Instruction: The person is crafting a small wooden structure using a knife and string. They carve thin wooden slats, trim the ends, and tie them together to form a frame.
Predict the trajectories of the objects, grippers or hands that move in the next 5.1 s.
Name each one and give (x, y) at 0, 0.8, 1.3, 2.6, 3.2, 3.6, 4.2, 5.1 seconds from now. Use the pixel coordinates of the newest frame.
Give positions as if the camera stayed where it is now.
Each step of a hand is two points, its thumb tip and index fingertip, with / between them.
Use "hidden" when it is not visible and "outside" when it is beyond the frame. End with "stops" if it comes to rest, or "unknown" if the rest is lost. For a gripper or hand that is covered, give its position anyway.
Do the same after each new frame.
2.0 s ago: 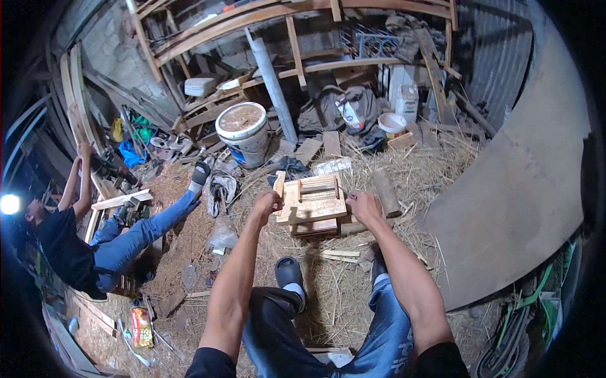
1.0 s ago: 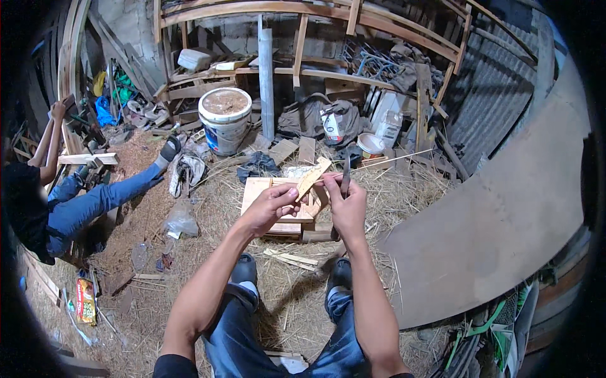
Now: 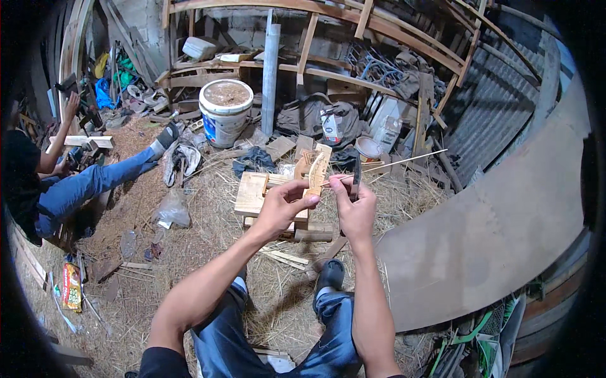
knife with dark handle: (355, 187) (312, 215) (322, 219) (321, 228) (353, 207) (357, 204) (349, 207) (329, 214)
thin bamboo stick: (386, 166) hidden hidden (286, 171) (318, 183) (323, 194) (321, 184) (331, 193)
small wooden frame with dowels: (311, 175) (251, 203) (255, 204) (250, 202) stops
left hand: (317, 197)/(314, 187) (263, 213)/(250, 205) (273, 224)/(268, 217) (284, 162)/(285, 158) (289, 172)/(289, 171) (283, 178)/(282, 174) (304, 197)/(304, 191) (310, 205)/(308, 201)
right hand: (334, 181)/(333, 180) (308, 219)/(308, 220) (314, 221)/(315, 223) (304, 220)/(302, 221) (352, 185)/(350, 188) (344, 190)/(343, 195) (347, 188)/(342, 183) (327, 194)/(325, 197)

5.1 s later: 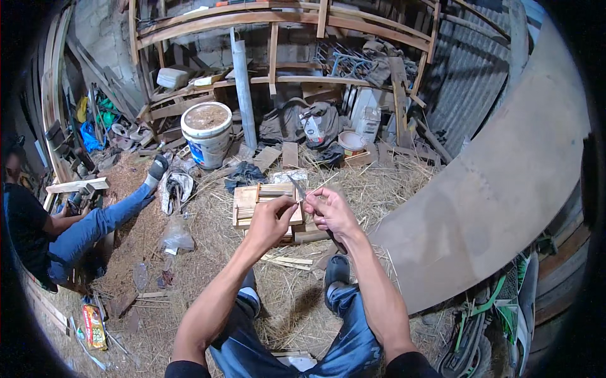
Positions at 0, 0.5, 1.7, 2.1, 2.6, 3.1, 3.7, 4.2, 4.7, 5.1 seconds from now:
knife with dark handle: (315, 212) (348, 214) (324, 222) (320, 220) (383, 207) (323, 216) (357, 217) (323, 225) (378, 208) (338, 217)
thin bamboo stick: (313, 193) (306, 181) (321, 192) (319, 196) (307, 197) (309, 197) (326, 195) (310, 195) (310, 199) (310, 202)
left hand: (295, 207)/(294, 203) (285, 199)/(284, 199) (301, 213)/(301, 215) (299, 214)/(299, 214) (284, 214)/(283, 215) (289, 214)/(290, 213) (289, 217)/(288, 218) (281, 212)/(286, 204) (267, 213)/(270, 209) (284, 216)/(285, 213)
right hand: (310, 194)/(309, 197) (343, 190)/(337, 189) (316, 203)/(313, 205) (309, 202)/(310, 208) (372, 178)/(365, 180) (311, 196)/(310, 200) (355, 179)/(350, 183) (312, 192)/(306, 193) (374, 177)/(367, 180) (329, 186)/(324, 187)

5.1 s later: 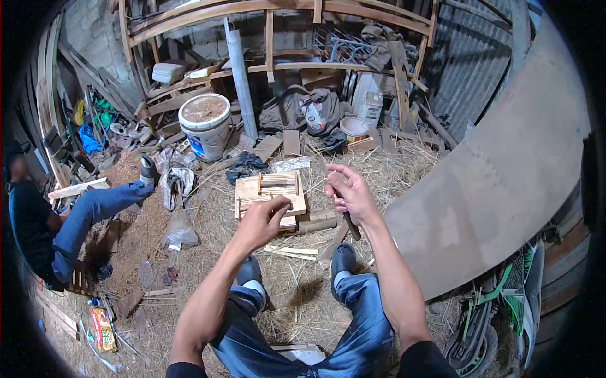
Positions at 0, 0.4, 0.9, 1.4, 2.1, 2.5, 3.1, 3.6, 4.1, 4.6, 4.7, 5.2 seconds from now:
knife with dark handle: (343, 206) (337, 208) (380, 198) (323, 212) (321, 209) (376, 191) (309, 188) (307, 203) (304, 198) (308, 198) (313, 192) (326, 168)
thin bamboo stick: (312, 192) (317, 190) (315, 187) (314, 185) (317, 182) (324, 184) (272, 188) (272, 195) (274, 192) hidden hidden hidden
small wooden frame with dowels: (249, 207) (249, 207) (249, 207) (249, 207) (249, 207) (249, 207) (249, 207) (249, 207) (249, 207) (249, 202) (248, 195) (248, 162)
left hand: (286, 208)/(287, 204) (293, 211)/(293, 214) (276, 209)/(276, 211) (295, 203)/(296, 205) (300, 203)/(300, 201) (290, 211)/(290, 213) (254, 198)/(257, 193) (251, 197)/(253, 193) (256, 196)/(255, 190) (271, 209)/(267, 211) (264, 204)/(260, 207) (257, 167)/(248, 163)
right hand: (332, 174)/(326, 175) (328, 178)/(323, 184) (376, 163)/(369, 170) (311, 188)/(307, 192) (309, 187)/(311, 193) (366, 163)/(363, 169) (306, 189)/(308, 187) (298, 204)/(300, 201) (301, 204)/(302, 204) (301, 205)/(304, 206) (305, 199)/(306, 201) (307, 168)/(308, 169)

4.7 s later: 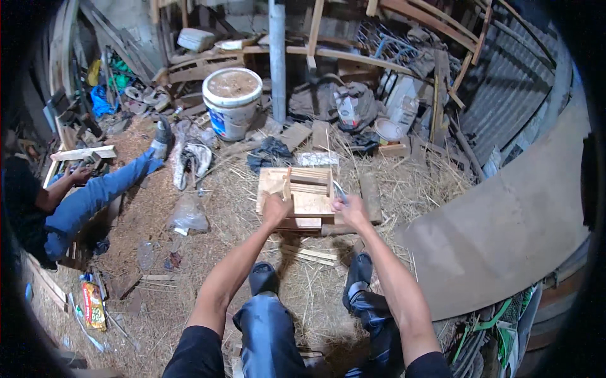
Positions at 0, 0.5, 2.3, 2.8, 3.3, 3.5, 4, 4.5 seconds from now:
knife with dark handle: (343, 198) (377, 182) (403, 215) (395, 208) (402, 215) (405, 213) (395, 216) (369, 199)
thin bamboo stick: hidden hidden (428, 179) (424, 173) (433, 185) (441, 187) (432, 190) (394, 190)
small wooden frame with dowels: (275, 193) (303, 167) (376, 228) (358, 229) (372, 227) (378, 230) (368, 225) (312, 197)
left hand: (286, 201)/(280, 203) (297, 167)/(285, 159) (359, 216)/(353, 202) (351, 220)/(348, 198) (358, 220)/(353, 199) (359, 221)/(355, 195) (356, 221)/(354, 197) (332, 194)/(326, 180)
right hand: (333, 203)/(333, 206) (357, 180)/(357, 179) (385, 196)/(378, 195) (376, 193)/(373, 191) (381, 201)/(377, 198) (383, 205)/(378, 200) (372, 209)/(369, 206) (357, 184)/(354, 189)

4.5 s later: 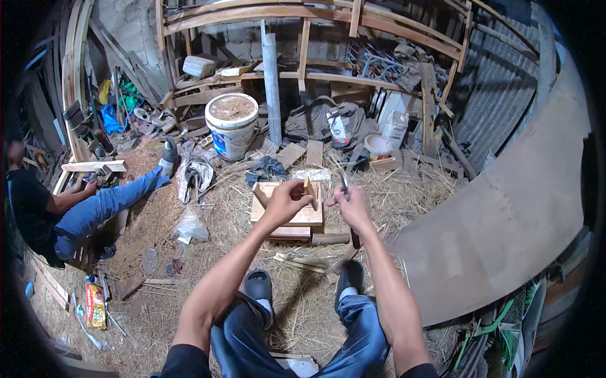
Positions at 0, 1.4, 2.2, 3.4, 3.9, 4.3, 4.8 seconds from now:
knife with dark handle: (347, 203) (354, 212) (348, 220) (340, 225) (359, 215) (384, 233) (356, 227)
thin bamboo stick: (371, 195) (324, 202) (347, 190) (342, 194) (338, 204) stops
small wooden frame with dowels: (286, 196) (284, 256) (284, 256) (284, 256) (284, 256) (284, 256) hidden
left hand: (312, 198)/(308, 187) (304, 217)/(309, 209) (324, 204)/(322, 204) (320, 213)/(320, 214) (322, 219)/(320, 223) (305, 214)/(306, 221) (319, 221)/(318, 226)
right hand: (336, 190)/(334, 195) (337, 206)/(340, 207) (345, 202)/(338, 197) (336, 202)/(333, 206) (354, 199)/(350, 202) (380, 198)/(373, 198) (349, 197)/(343, 202)

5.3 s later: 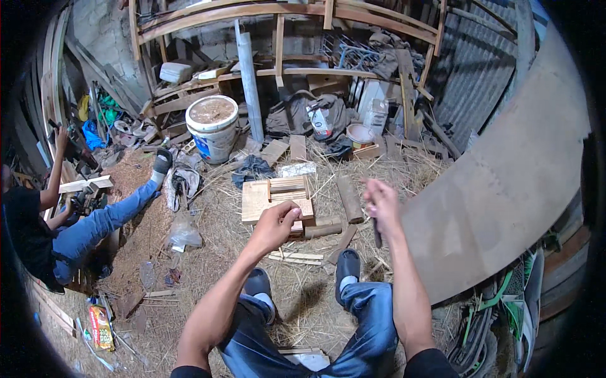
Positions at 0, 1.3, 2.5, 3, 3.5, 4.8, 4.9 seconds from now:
knife with dark handle: (374, 215) (352, 213) (336, 216) (357, 216) (332, 220) (341, 202) (347, 200)
left hand: (298, 210)/(297, 217) (298, 214)/(297, 219) (306, 210)/(307, 216) (308, 217)/(308, 226) (305, 211)/(307, 222) (293, 208)/(293, 215) (291, 208)/(291, 214)
right hand: (370, 182)/(364, 179) (349, 187)/(343, 185) (328, 193)/(323, 194) (343, 185)/(338, 190) (319, 202)/(314, 206) (330, 201)/(333, 200) (334, 195)/(333, 194)

